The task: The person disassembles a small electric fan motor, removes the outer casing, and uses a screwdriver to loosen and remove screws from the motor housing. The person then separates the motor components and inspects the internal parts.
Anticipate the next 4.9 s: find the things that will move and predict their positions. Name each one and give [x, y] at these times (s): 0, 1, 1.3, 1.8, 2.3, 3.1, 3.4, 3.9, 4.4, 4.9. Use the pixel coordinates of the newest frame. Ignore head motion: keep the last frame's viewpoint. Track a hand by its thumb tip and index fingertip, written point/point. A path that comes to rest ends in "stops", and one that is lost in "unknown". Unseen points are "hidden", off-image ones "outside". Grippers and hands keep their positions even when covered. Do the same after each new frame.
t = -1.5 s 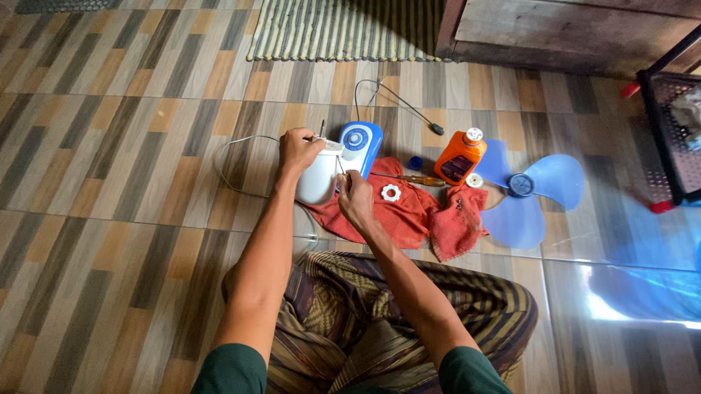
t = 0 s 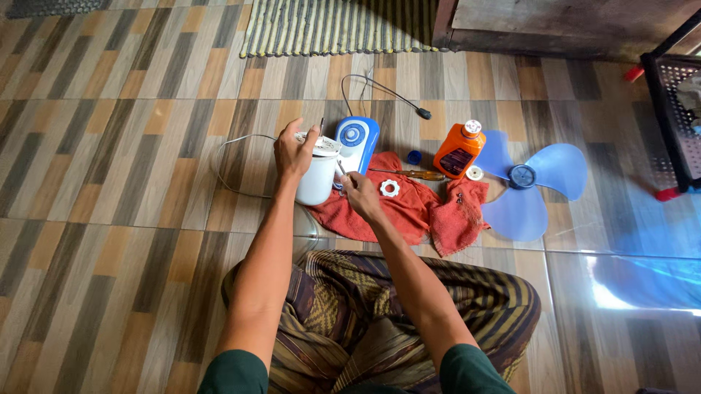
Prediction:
round white perforated motor cover: [322, 146] [318, 146] [321, 141] [322, 139] [323, 138] [327, 136] stops
screwdriver with yellow and black handle: [345, 173] [348, 167] [351, 164] [357, 157] [351, 161] [358, 153] [357, 157] [384, 179] [380, 210] [380, 210]
left hand: [316, 128]/[300, 120] [317, 136]/[289, 123] [343, 168]/[292, 127] [336, 165]/[294, 123] [336, 163]/[294, 124] [338, 166]/[300, 122] [337, 170]/[303, 121] [339, 171]/[288, 122] stops
right hand: [343, 177]/[343, 186] [341, 169]/[338, 167] [344, 168]/[340, 166] [355, 163]/[356, 162] [348, 163]/[345, 166] [355, 158]/[363, 163] [357, 162]/[364, 165] [378, 180]/[385, 181] [380, 185]/[391, 182] [335, 180]/[342, 142]

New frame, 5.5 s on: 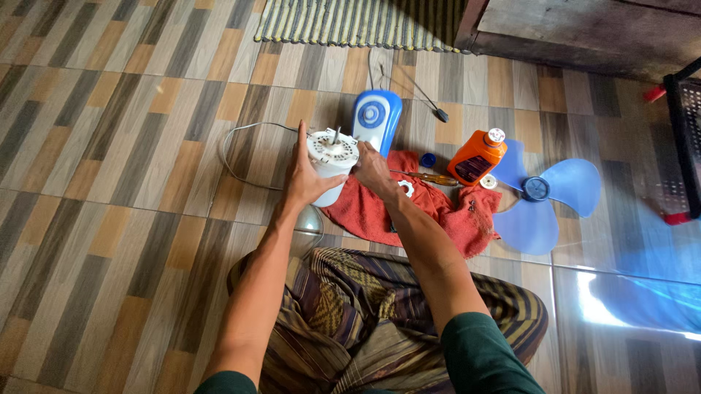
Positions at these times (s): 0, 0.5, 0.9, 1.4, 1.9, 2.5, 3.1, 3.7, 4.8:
blue and white fan body with motor: [367, 131] [377, 119] [389, 113] [391, 106] [391, 106] [375, 104] [357, 108] [337, 102] [331, 105]
white cup-shaped motor casing: [328, 184] [320, 180] [331, 185] [341, 194] [346, 179] [350, 182] [342, 186] stops
round white perforated motor cover: [332, 147] [336, 138] [353, 112] [359, 107] [356, 107] [332, 99] [288, 113] [253, 84] [236, 58]
left hand: [344, 179]/[299, 123] [344, 176]/[293, 119] [349, 179]/[303, 132] [357, 187]/[319, 152] [357, 185]/[339, 147] [367, 143]/[360, 138] [330, 113]/[323, 104] [303, 91]/[308, 91] [291, 81]/[296, 79]
right hand: [351, 162]/[355, 149] [358, 150]/[363, 134] [368, 138]/[376, 121] [371, 136]/[381, 116] [372, 134]/[381, 117] [361, 129]/[368, 109] [341, 138]/[342, 103] [428, 93]/[440, 78] [407, 62]/[441, 18]

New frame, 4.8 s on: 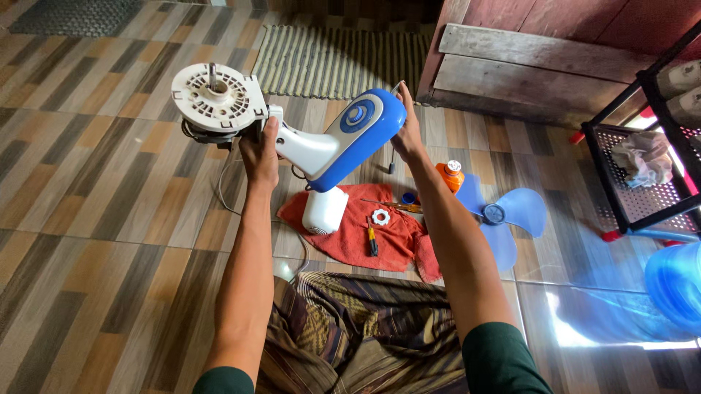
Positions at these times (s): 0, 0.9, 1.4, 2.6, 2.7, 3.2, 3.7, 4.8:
blue and white fan body with motor: [307, 142] [300, 134] [308, 139] [344, 210] [344, 215] [344, 226] stops
round white perforated motor cover: [217, 96] [189, 68] [201, 70] [301, 155] [306, 157] [315, 169] [325, 177] [314, 178]
left hand: [271, 120]/[274, 117] [252, 103]/[259, 99] [261, 106]/[269, 108] [330, 183]/[327, 186] [331, 186]/[329, 189] [337, 198]/[327, 203] [343, 204]/[332, 209] [337, 202]/[329, 204]
right hand: [375, 108]/[402, 73] [382, 106]/[387, 104] [389, 117]/[386, 125] [394, 196]/[392, 197] [393, 209]/[392, 211] [396, 232]/[395, 220] [401, 235]/[403, 235] [418, 211]/[420, 214]

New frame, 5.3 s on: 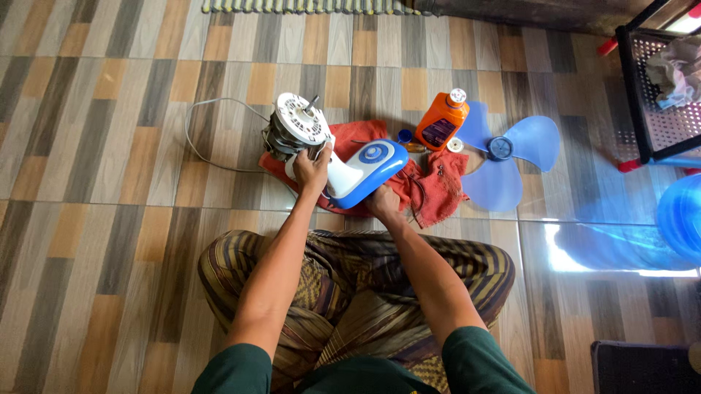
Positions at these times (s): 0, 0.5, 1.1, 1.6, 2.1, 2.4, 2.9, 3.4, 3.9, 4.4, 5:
blue and white fan body with motor: [341, 170] [337, 172] [338, 175] [339, 180] [337, 182] [347, 176] [348, 173] [357, 176] [359, 182] stops
round white perforated motor cover: [301, 118] [299, 118] [301, 124] [305, 130] [308, 133] [313, 137] [326, 125] [331, 129] [330, 136] [308, 138] [302, 134]
left hand: [329, 145]/[321, 148] [327, 146]/[318, 149] [327, 151]/[314, 159] [329, 156]/[319, 155] [330, 159]/[324, 160] [334, 162]/[327, 159] [318, 161]/[318, 152] [321, 165]/[292, 141] [314, 177]/[295, 145] [313, 176]/[313, 166] [280, 160]/[277, 146]
right hand: [359, 190]/[369, 185] [372, 196]/[393, 201] [416, 156]/[437, 157] [404, 151]/[406, 142] [371, 155]/[371, 147] [323, 196]/[331, 169] [326, 186]/[334, 164] [332, 185]/[344, 168] [335, 186]/[350, 173] [330, 190]/[344, 168] [325, 190]/[345, 167]

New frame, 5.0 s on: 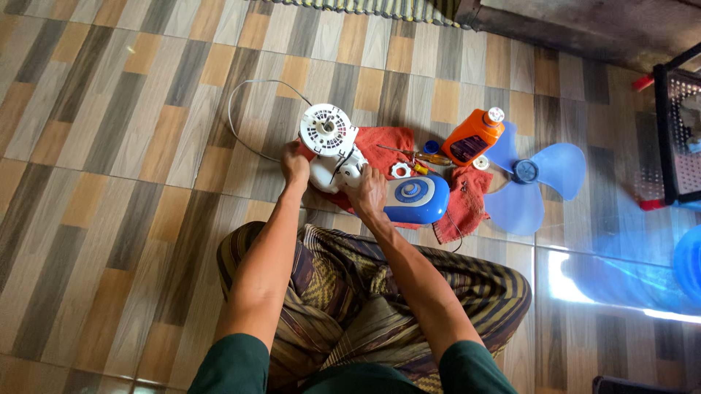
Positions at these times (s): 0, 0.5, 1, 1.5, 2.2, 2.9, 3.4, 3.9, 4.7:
round white perforated motor cover: [326, 129] [328, 132] [325, 133] [325, 134] [322, 131] [367, 98] [390, 123] [380, 131] [380, 135]
left hand: [300, 152]/[300, 137] [299, 120]/[312, 119] [306, 124]/[314, 120] [306, 126]/[314, 122] [294, 125]/[310, 124] [295, 119]/[315, 122] [293, 119]/[309, 120] [295, 118]/[311, 121] [312, 113]/[323, 114]
right hand: [341, 187]/[364, 167] [343, 191]/[366, 170] [335, 190]/[367, 164] [321, 167]/[353, 115] [321, 163]/[341, 111] [347, 128]/[400, 89] [374, 140]/[410, 115] [366, 143]/[387, 135] [352, 197]/[371, 178]

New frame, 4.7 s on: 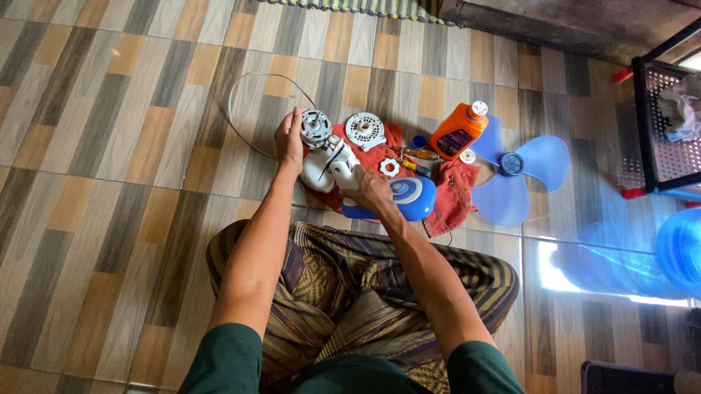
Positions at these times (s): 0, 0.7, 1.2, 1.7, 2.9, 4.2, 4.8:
blue and white fan body with motor: [363, 184] [359, 192] [366, 196] [369, 197] [366, 199] stops
left hand: [296, 110]/[307, 111] [323, 156]/[300, 155] [353, 159]/[312, 151] [365, 158]/[345, 158] [360, 161]/[328, 154] [356, 161]/[324, 153] [354, 158]/[328, 159]
right hand: [339, 193]/[358, 174] [338, 195]/[358, 174] [344, 195]/[363, 178] [347, 193]/[363, 179] [365, 173]/[361, 169] [411, 143]/[416, 152] [411, 161]/[410, 150]

